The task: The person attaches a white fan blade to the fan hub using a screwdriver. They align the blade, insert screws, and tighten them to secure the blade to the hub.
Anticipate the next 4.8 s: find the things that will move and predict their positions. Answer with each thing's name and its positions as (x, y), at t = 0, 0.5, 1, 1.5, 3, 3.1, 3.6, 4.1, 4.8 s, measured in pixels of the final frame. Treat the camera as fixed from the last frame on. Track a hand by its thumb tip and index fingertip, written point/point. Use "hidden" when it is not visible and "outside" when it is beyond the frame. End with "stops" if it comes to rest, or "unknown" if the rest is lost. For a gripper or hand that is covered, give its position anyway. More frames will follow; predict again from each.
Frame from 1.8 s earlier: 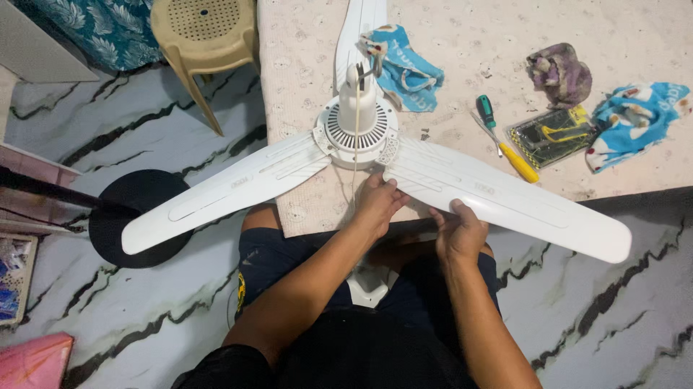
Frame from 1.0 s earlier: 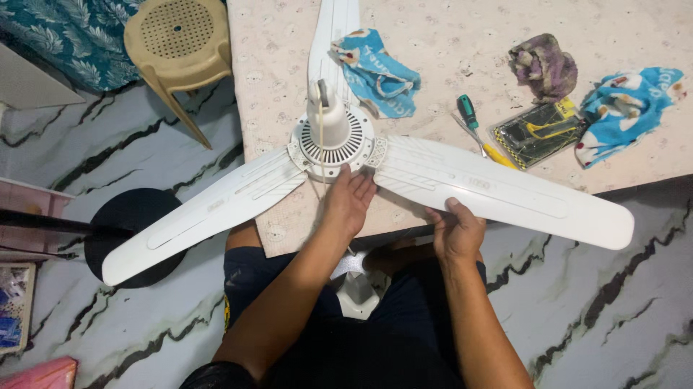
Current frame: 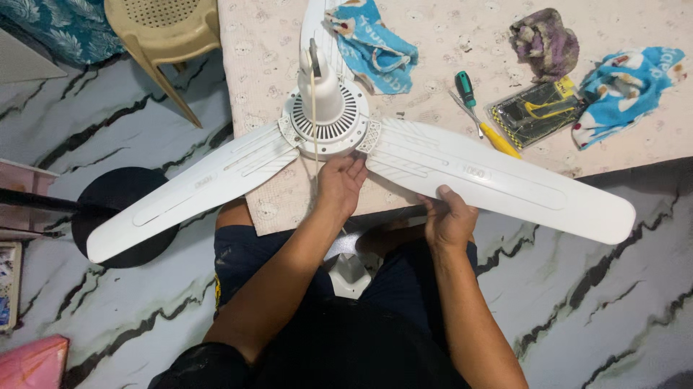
white fan blade: (500, 182) (493, 189) (487, 190) (472, 192) (464, 196) (465, 196) (465, 198) stops
left hand: (346, 159)/(352, 151) (354, 155)/(357, 148) (353, 151)/(359, 146) (357, 145)/(356, 144) (357, 174)/(356, 140) stops
right hand: (445, 189)/(451, 173) (436, 193)/(449, 179) (430, 192)/(444, 179) (419, 191)/(417, 187) (374, 159)/(372, 133) (375, 162)/(378, 129) (375, 170)/(381, 137) (389, 154)/(388, 141) (408, 120)/(410, 120)

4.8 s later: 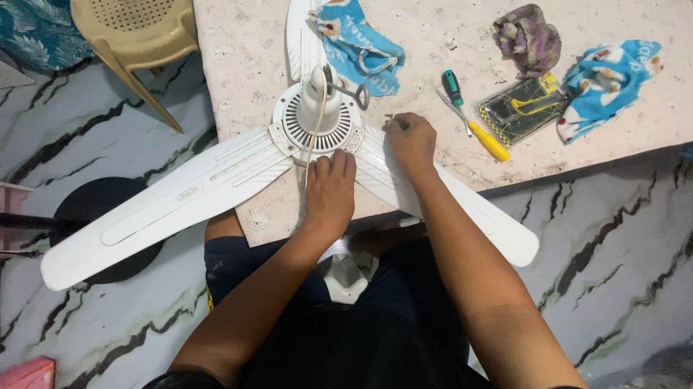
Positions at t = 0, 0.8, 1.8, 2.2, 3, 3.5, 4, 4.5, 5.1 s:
white fan blade: (457, 203) (411, 181) (459, 202) (459, 201) (454, 208) (457, 205) (458, 197) stops
small metal screw: (389, 121) hidden (374, 142) (375, 141) (372, 151) (372, 150) (375, 148) (378, 146) (380, 147)
right hand: (393, 122)/(395, 121) (402, 116)/(403, 116) (384, 141)/(384, 136) (382, 139)/(380, 139) (384, 150)/(384, 148) (383, 153)/(382, 150) stops

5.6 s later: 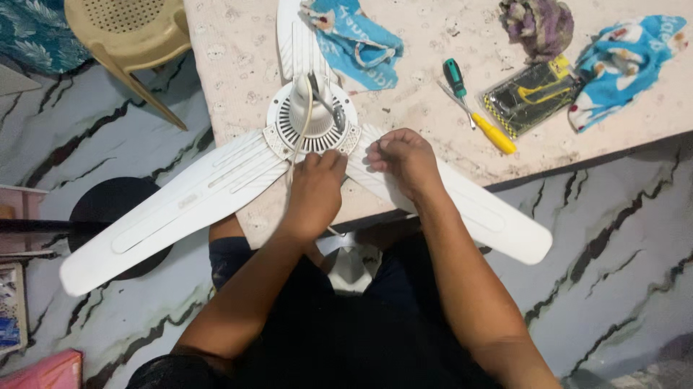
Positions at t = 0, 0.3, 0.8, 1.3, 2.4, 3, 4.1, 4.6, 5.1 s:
left hand: (332, 182)/(344, 159) (323, 172)/(341, 158) (339, 178)/(342, 154) (352, 183)/(344, 147) (344, 185)/(346, 149) (343, 188)/(343, 150) (343, 192)/(342, 164) (344, 187)/(343, 148) (343, 176)/(342, 153)
right hand: (384, 143)/(384, 140) (384, 158)/(384, 153) (382, 161)/(380, 155) (383, 159)/(380, 152) (360, 149)/(361, 145) (362, 152)/(362, 148) (351, 137)/(351, 136) (369, 146)/(365, 135) (377, 144)/(373, 142)

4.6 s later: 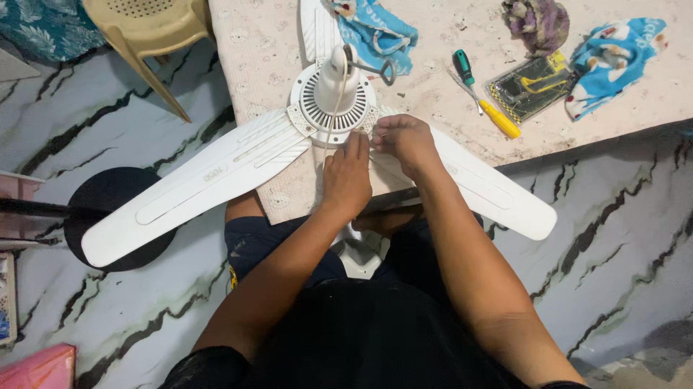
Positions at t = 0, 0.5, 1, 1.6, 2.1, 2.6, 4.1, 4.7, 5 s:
white fan blade: (468, 176) (466, 175) (462, 174) (464, 175) (462, 170) (457, 166) (465, 182) stops
dark-handled screwdriver: hidden hidden hidden hidden (364, 152) (358, 149) (411, 120) (412, 119) (392, 116)
left hand: (360, 173)/(361, 134) (360, 162)/(359, 139) (362, 161)/(359, 133) (357, 149)/(357, 142) (353, 143)/(354, 138) (353, 146)/(357, 129) (356, 161)/(356, 134) stops
right hand: (384, 134)/(380, 124) (392, 131)/(388, 130) (381, 136)/(380, 137) (400, 133)/(396, 133) (376, 155)/(368, 154) (351, 170)/(349, 162) (426, 107)/(430, 109) (429, 109)/(432, 109) (406, 107)/(413, 103)

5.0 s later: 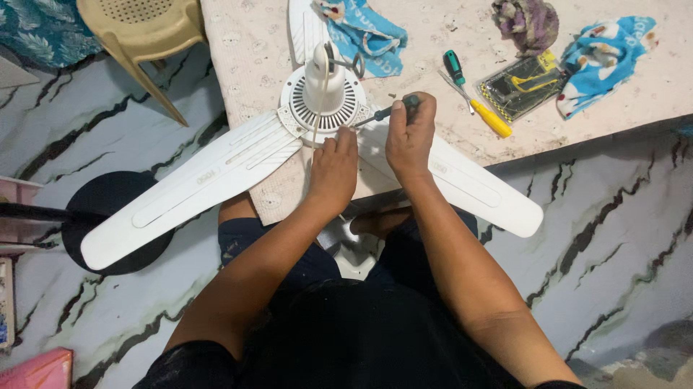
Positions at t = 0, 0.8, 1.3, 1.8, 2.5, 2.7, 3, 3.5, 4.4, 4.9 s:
white fan blade: (456, 175) (459, 177) (460, 176) (461, 177) (461, 177) (461, 178) (461, 178) (471, 179) stops
dark-handled screwdriver: (384, 112) (371, 98) (366, 94) (360, 98) (365, 100) (363, 98) (358, 102) (359, 104) (355, 103) (362, 95)
left hand: (346, 162)/(349, 132) (346, 172)/(345, 163) (347, 173)/(343, 161) (344, 175)/(343, 159) (345, 173)/(341, 160) (347, 173)/(343, 162) (344, 171)/(351, 139) (353, 120)/(349, 103) (354, 115)/(354, 114) (354, 109)/(355, 107)
right hand: (398, 104)/(405, 100) (362, 94)/(372, 89) (364, 90)/(369, 86) (360, 90)/(366, 85) (358, 96)/(375, 98) (355, 95)/(365, 80) (363, 92)/(370, 89) (349, 101)/(367, 100) (356, 111)/(358, 98) (361, 105)/(363, 81)

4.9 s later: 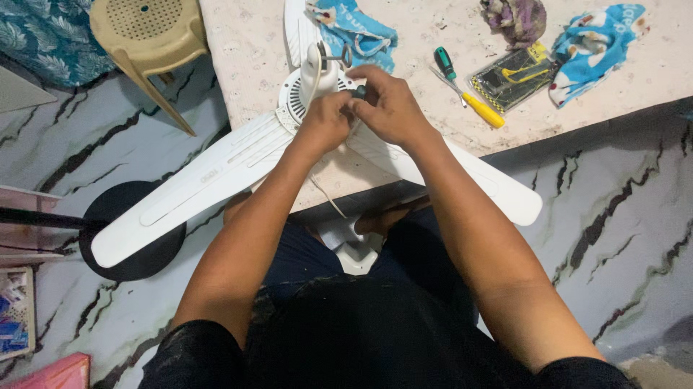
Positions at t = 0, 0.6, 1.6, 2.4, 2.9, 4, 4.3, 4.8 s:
right hand: (355, 106)/(355, 84) (353, 95)/(364, 88) (351, 95)/(367, 87) (344, 95)/(364, 91) (347, 95)/(365, 89) (356, 98)/(358, 91) (347, 97)/(361, 88) (379, 111)/(372, 102)

